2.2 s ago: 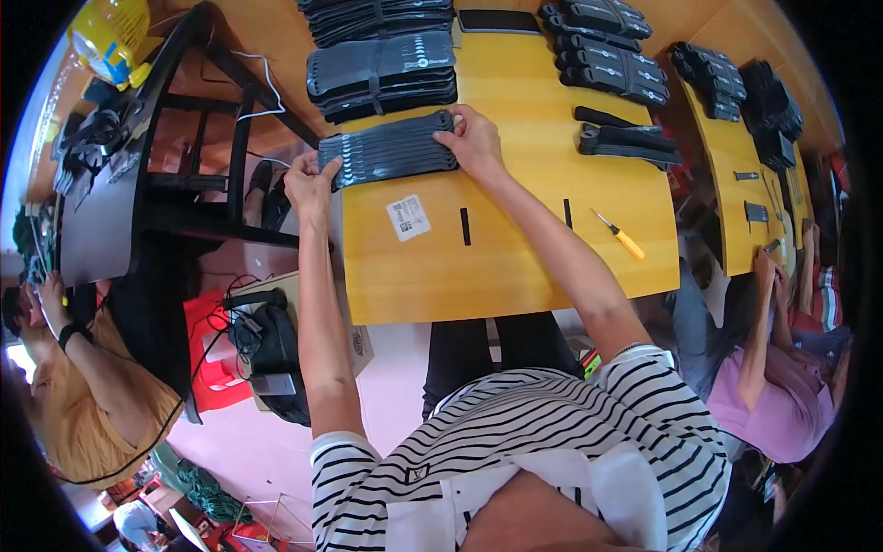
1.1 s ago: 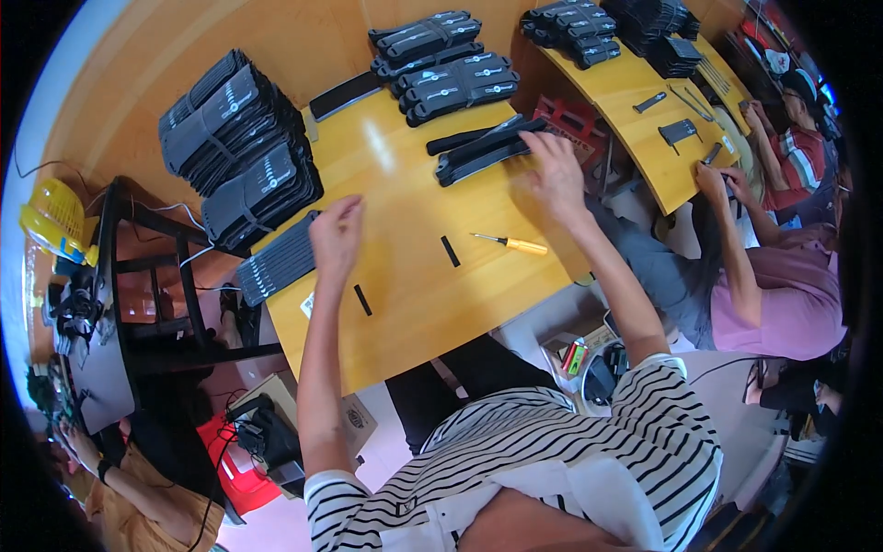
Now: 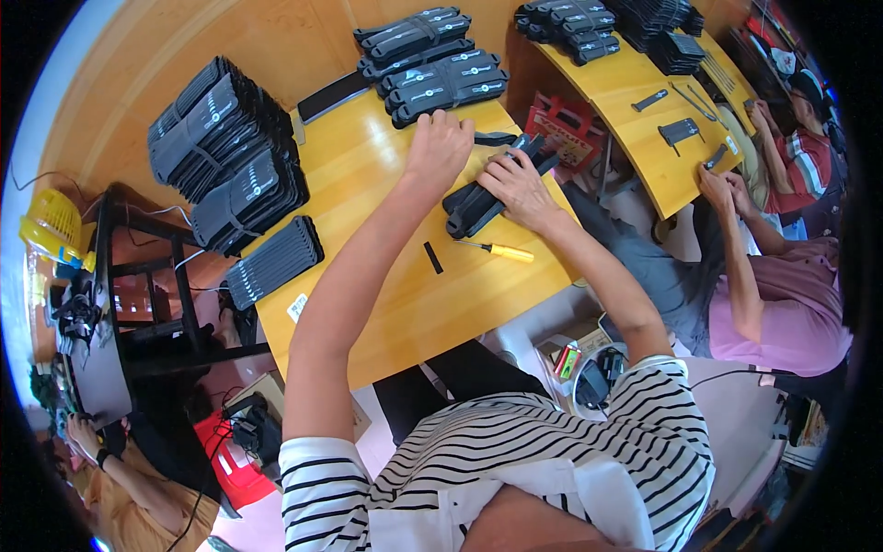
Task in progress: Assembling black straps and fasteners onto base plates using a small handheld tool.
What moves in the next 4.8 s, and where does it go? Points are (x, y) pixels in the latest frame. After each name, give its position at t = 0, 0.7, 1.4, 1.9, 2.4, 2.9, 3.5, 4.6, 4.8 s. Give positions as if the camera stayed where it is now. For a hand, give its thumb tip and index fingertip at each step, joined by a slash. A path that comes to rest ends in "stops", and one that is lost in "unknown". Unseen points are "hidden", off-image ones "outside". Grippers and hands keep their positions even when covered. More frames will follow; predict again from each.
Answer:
bundle of black straps: (499, 186) (551, 235) (490, 151) (487, 167) stops
yellow-handled awl: (501, 251) (501, 251) (501, 251) (501, 251) (489, 250) (458, 311) (406, 403) (414, 392) (422, 405)
thin stack of black logo straps: (494, 139) outside (330, 312) (363, 340) (331, 376) (319, 386) (312, 394) (320, 430) (311, 408)
left hand: (457, 139)/(457, 134) (327, 25)/(305, 24) (330, 344)/(344, 322) (391, 357)/(381, 335) (354, 380)/(356, 368) (362, 388)/(356, 373) (359, 394)/(350, 378) (387, 397)/(359, 390) (381, 400)/(360, 387)
right hand: (504, 192)/(484, 180) (544, 222)/(516, 207) (487, 183)/(466, 132) (421, 384)/(414, 354) (488, 253)/(491, 236) (439, 365)/(418, 353) (422, 404)/(390, 392) (419, 401)/(393, 376) (427, 402)/(403, 388)

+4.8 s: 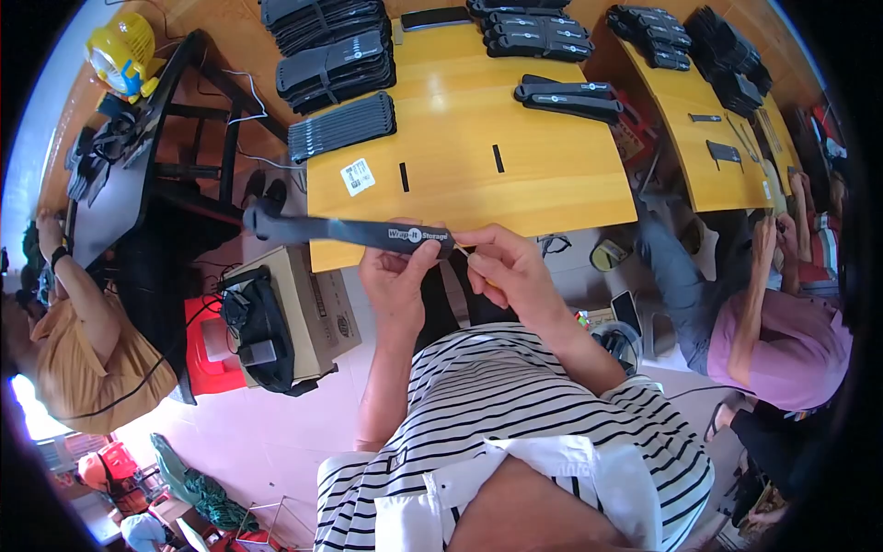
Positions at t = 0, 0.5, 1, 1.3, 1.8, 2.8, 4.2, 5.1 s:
yellow-handled awl: (472, 258) (470, 251) (473, 255) (474, 257) (477, 261) (489, 267) (496, 258) (491, 260)
thin stack of black logo straps: (353, 232) (355, 224) (402, 223) (409, 209) (421, 206) (435, 208) (450, 202) (454, 216)
left hand: (432, 242)/(413, 225) (432, 246)/(417, 227) (449, 251)/(457, 235) (438, 243)/(450, 222) (451, 244)/(456, 220) (462, 240)/(463, 221) (470, 248)/(474, 219) (464, 238)/(473, 226)
right hand: (477, 257)/(457, 236) (480, 258)/(457, 233) (493, 271)/(467, 253) (479, 266)/(454, 247) (483, 267)/(459, 243) (491, 265)/(464, 237) (500, 264)/(470, 241) (499, 266)/(473, 240)

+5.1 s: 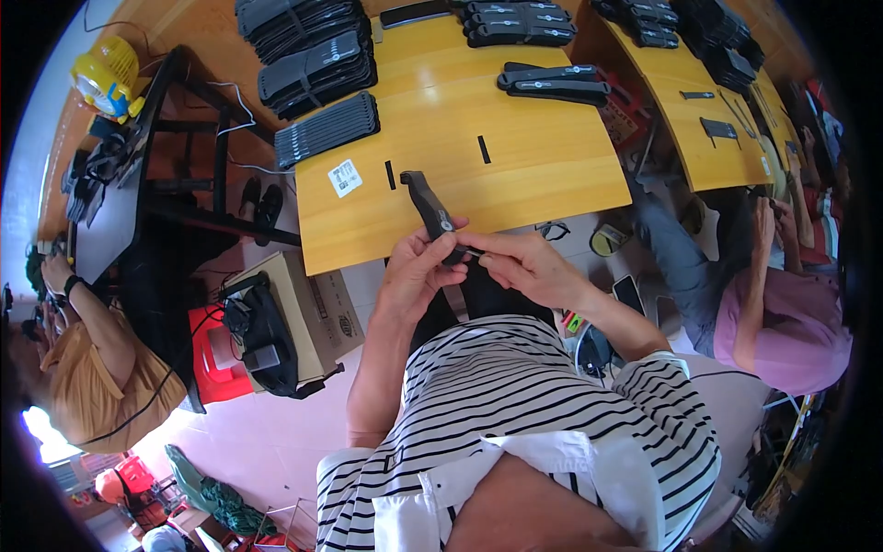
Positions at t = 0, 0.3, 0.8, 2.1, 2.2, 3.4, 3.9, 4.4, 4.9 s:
yellow-handled awl: (477, 254) (479, 238) (502, 255) (559, 163) (586, 137) (607, 157) (551, 228) (551, 208) (506, 123)
thin stack of black logo straps: (433, 214) (423, 208) (446, 214) (484, 259) (476, 273) (348, 205) (345, 228) (345, 228) hidden
black strap with white logo: hidden hidden hidden (520, 181) (541, 155) (533, 183) (437, 234) (451, 191) (435, 143)
left hand: (449, 234)/(459, 220) (458, 238)/(463, 220) (470, 258)/(474, 242) (486, 279)/(491, 278) (477, 292)/(482, 291) (365, 224)/(352, 215) (417, 218)/(442, 211) (396, 196)/(402, 189) (386, 154)/(386, 157)
right hand: (487, 260)/(459, 235) (483, 245)/(461, 230) (479, 271)/(477, 256) (542, 122)/(548, 127) (563, 98)/(569, 103) (582, 160)/(585, 151) (534, 227)/(522, 215) (521, 182)/(519, 189) (485, 133)/(488, 135)

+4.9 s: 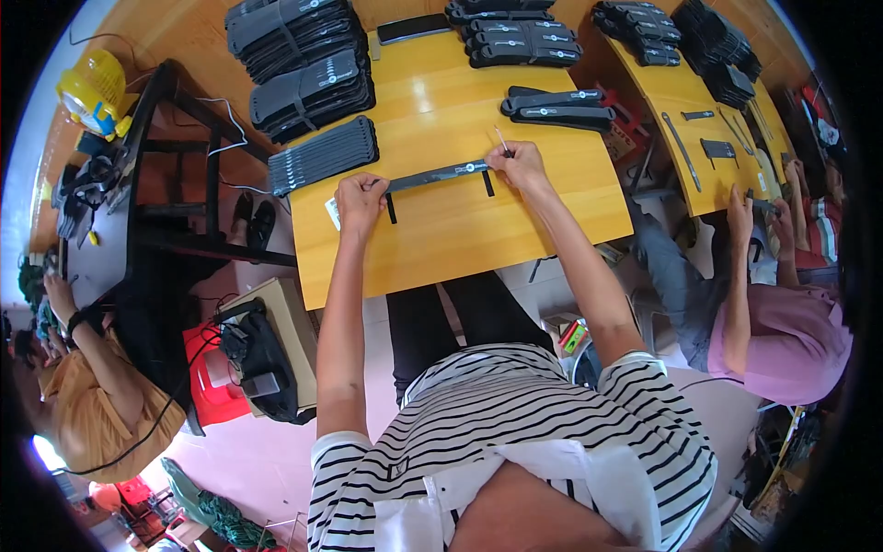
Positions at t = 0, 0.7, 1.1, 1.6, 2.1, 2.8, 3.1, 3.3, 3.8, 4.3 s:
yellow-handled awl: (506, 150) (503, 154) (499, 153) (500, 154) (501, 153) (514, 219) (505, 233) (499, 243) (480, 275) (456, 314)
thin stack of black logo straps: hidden hidden hidden hidden hidden (345, 270) (362, 287) (367, 295) (345, 299) (335, 298)
black strap with white logo: (436, 175) (435, 175) (434, 177) (433, 177) (435, 177) (426, 190) stops
left hand: (383, 183)/(383, 186) (383, 183)/(383, 185) (383, 184)/(381, 186) (381, 187)/(372, 181) (377, 192)/(370, 186) (353, 267)/(339, 265) (379, 279)/(373, 270) (377, 276)/(378, 266) (365, 284)/(386, 281) (371, 285)/(387, 275)
right hand: (485, 160)/(488, 162) (483, 163)/(485, 163) (484, 161)/(486, 163) (485, 161)/(489, 162) (483, 162)/(488, 162) (497, 216)/(497, 219) (426, 310)/(426, 289) (402, 325)/(405, 299) (465, 299)/(440, 286) (455, 320)/(446, 299)

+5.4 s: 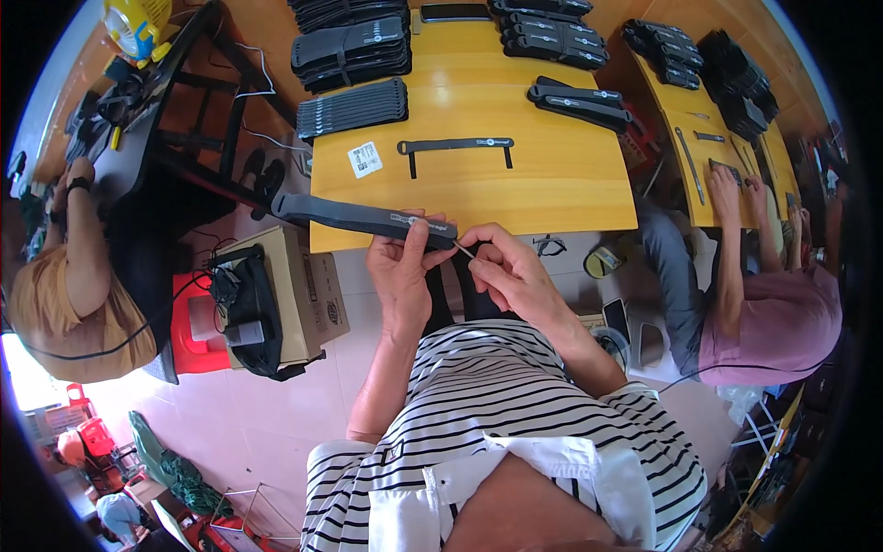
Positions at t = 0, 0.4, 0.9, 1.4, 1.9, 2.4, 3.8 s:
yellow-handled awl: (479, 262) (486, 272) (495, 283) (494, 281) (483, 259) (483, 263) (464, 279)
thin stack of black logo straps: (364, 219) (371, 220) (363, 224) (374, 280) (360, 234) (359, 225) (407, 226)
left hand: (418, 221)/(420, 213) (417, 222)/(422, 213) (425, 226)/(423, 213) (450, 244)/(437, 227) (448, 248)/(439, 230) (437, 249)/(432, 233) (426, 244)/(438, 250)
right hand: (474, 263)/(463, 244) (475, 262)/(464, 245) (476, 261)/(466, 244) (480, 256)/(467, 229) (484, 263)/(466, 242) (483, 268)/(469, 251) (469, 283)/(449, 264)

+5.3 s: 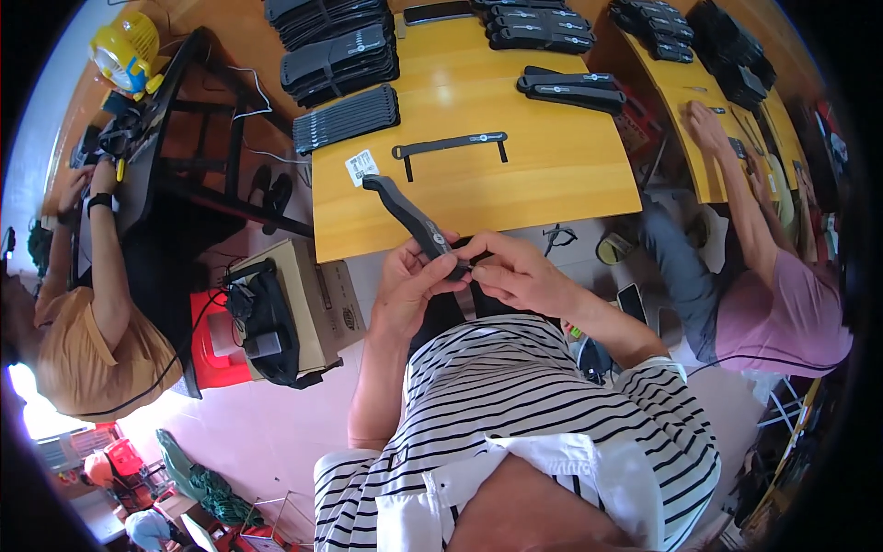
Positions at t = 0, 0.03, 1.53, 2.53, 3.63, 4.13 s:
yellow-handled awl: (476, 270) (477, 270) (536, 188) (686, 109) (660, 145) (570, 202)
thin stack of black logo straps: (417, 224) (417, 223) (477, 262) (391, 299) (359, 211) (359, 211)
black strap with white logo: hidden hidden (504, 241) (644, 17) (578, 120) (461, 204)
left hand: (451, 257)/(456, 239) (450, 255)/(454, 237) (471, 336)/(492, 292) (367, 339)/(389, 339) (357, 215)/(347, 216) (417, 192)/(439, 182)
right hand: (477, 272)/(459, 261) (478, 271)/(460, 262) (523, 213)/(530, 225) (704, 70)/(702, 82) (634, 126)/(638, 124) (548, 210)/(539, 203)

